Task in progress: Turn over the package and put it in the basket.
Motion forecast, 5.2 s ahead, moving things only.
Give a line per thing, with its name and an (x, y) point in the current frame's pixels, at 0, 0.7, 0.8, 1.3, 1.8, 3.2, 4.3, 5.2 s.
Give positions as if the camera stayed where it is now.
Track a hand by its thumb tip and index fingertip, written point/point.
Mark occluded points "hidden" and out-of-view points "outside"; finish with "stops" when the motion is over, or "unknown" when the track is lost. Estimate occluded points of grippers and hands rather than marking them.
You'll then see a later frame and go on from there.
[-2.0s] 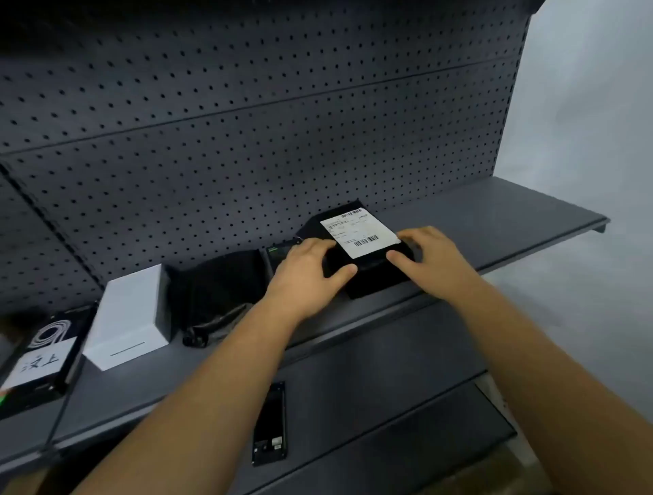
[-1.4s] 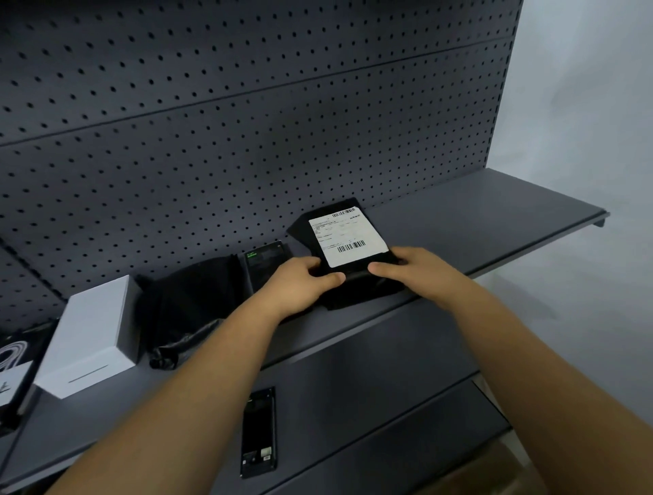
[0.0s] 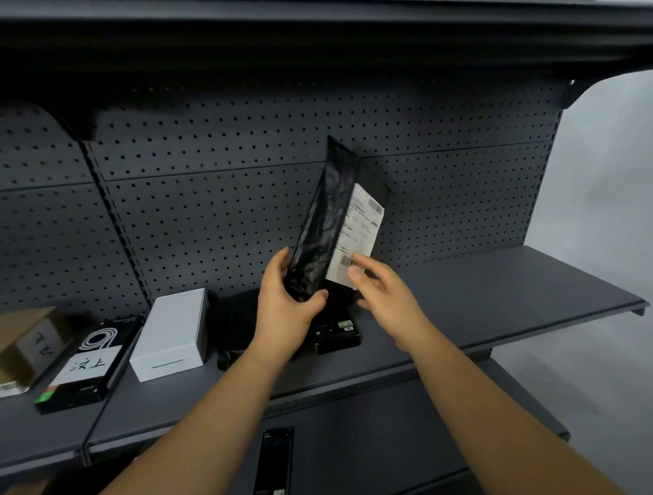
large black mailer package with white label: (337, 223) (342, 228) (335, 224) (384, 223) (349, 227) (414, 282) stops
slim black box with shipping label: (336, 331) (336, 331) (336, 331) (336, 331) (336, 331) (331, 313) (331, 308) (324, 285)
left hand: (326, 290)/(290, 246) (326, 277)/(319, 269) (325, 277)/(305, 255) (350, 295)/(338, 253) (325, 276)/(316, 254) (331, 335)/(310, 302) (334, 326)/(337, 316) (295, 245)/(285, 204)
right hand: (350, 268)/(352, 248) (380, 257)/(364, 258) (379, 245)/(371, 246) (359, 253)/(361, 235) (391, 242)/(372, 236) (353, 310)/(351, 298) (349, 311)/(341, 315) (367, 284)/(353, 265)

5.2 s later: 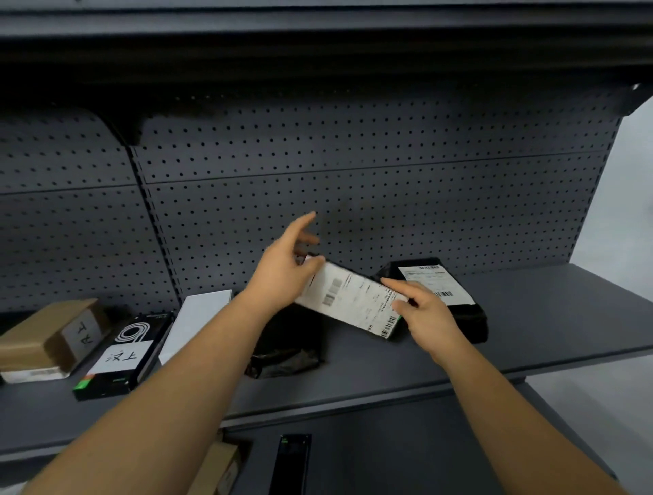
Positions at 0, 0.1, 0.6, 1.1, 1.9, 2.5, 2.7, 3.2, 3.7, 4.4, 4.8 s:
slim black box with shipping label: (350, 297) (349, 300) (334, 229) (332, 244) (306, 245) outside hidden hidden outside outside outside
left hand: (322, 254)/(314, 211) (318, 266)/(324, 234) (312, 258)/(305, 253) (317, 283)/(315, 270) (266, 282)/(270, 267) outside unknown
right hand: (394, 297)/(381, 277) (396, 290)/(380, 273) (362, 267)/(369, 249) (356, 271)/(358, 250) (326, 298)/(318, 298) outside unknown

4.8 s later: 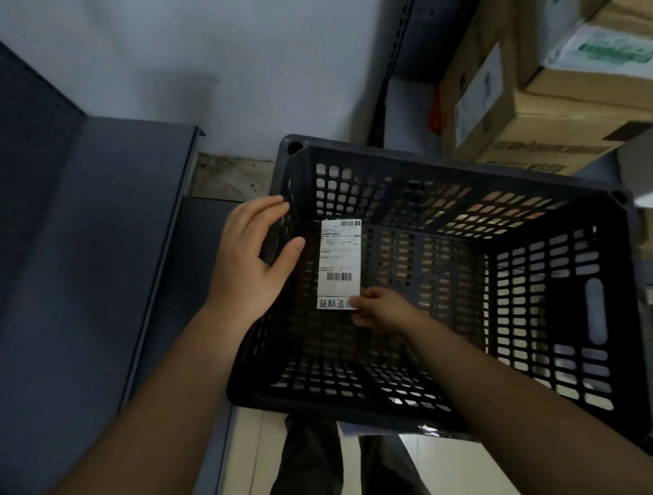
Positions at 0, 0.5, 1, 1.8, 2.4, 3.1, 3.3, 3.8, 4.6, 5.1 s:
slim black box with shipping label: (340, 263) (316, 265) (321, 265) (315, 266) (315, 266) hidden hidden hidden hidden hidden
left hand: (296, 236)/(284, 205) (259, 233)/(250, 205) (257, 233)/(250, 208) (262, 250)/(254, 221) outside unknown
right hand: (350, 301)/(351, 300) (320, 299)/(324, 302) (327, 300)/(328, 301) (332, 279)/(344, 267) outside/(256, 404) unknown

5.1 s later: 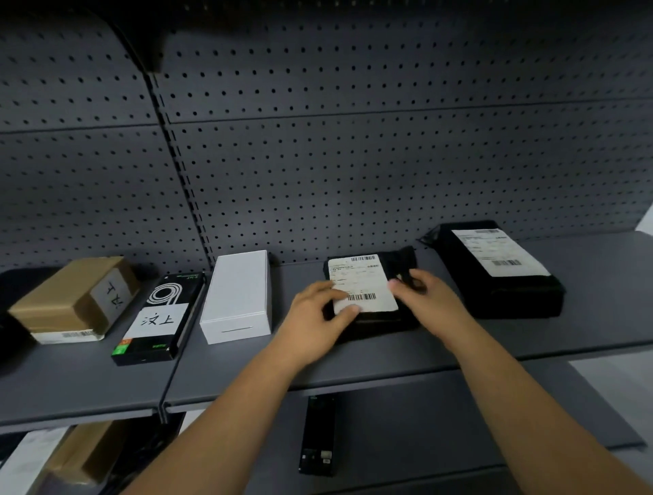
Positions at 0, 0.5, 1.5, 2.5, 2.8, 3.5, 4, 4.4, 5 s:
smaller black mailer bag with white label: (371, 292) (351, 274) (365, 288) (358, 290) stops
white box: (238, 296) (238, 296) (238, 296) (233, 284) (235, 288) (242, 297) (230, 250) (231, 273) (210, 225)
left hand: (356, 310)/(347, 293) (328, 320)/(323, 285) (336, 310)/(333, 291) (219, 308)/(209, 278) (226, 312)/(203, 261) (223, 317)/(217, 303) (217, 313)/(197, 290) (172, 241)/(157, 187) (166, 287)/(153, 285)
right hand: (388, 280)/(399, 273) (373, 313)/(375, 279) (386, 302)/(389, 279) (252, 303)/(250, 294) (257, 281)/(257, 294) (263, 306)/(262, 316) (246, 304)/(257, 276) (276, 288)/(268, 257) (213, 272)/(231, 244)

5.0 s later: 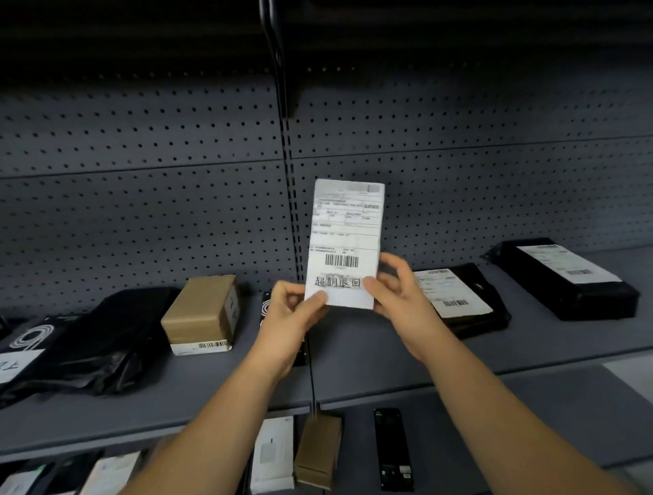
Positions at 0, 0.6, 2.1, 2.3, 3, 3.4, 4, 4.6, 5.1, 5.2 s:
white box: (346, 243) (331, 258) hidden hidden outside outside outside outside outside outside
left hand: (321, 295)/(309, 294) (301, 301)/(303, 289) unknown

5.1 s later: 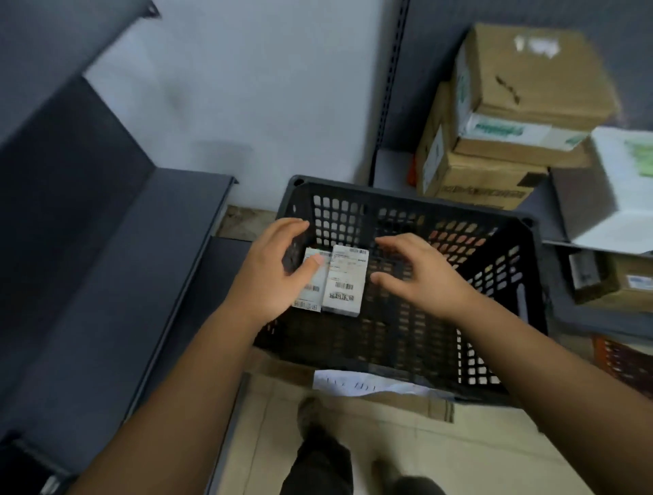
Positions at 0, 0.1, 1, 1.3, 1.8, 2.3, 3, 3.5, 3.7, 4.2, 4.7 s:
left hand: (316, 257)/(307, 224) (303, 276)/(288, 240) unknown

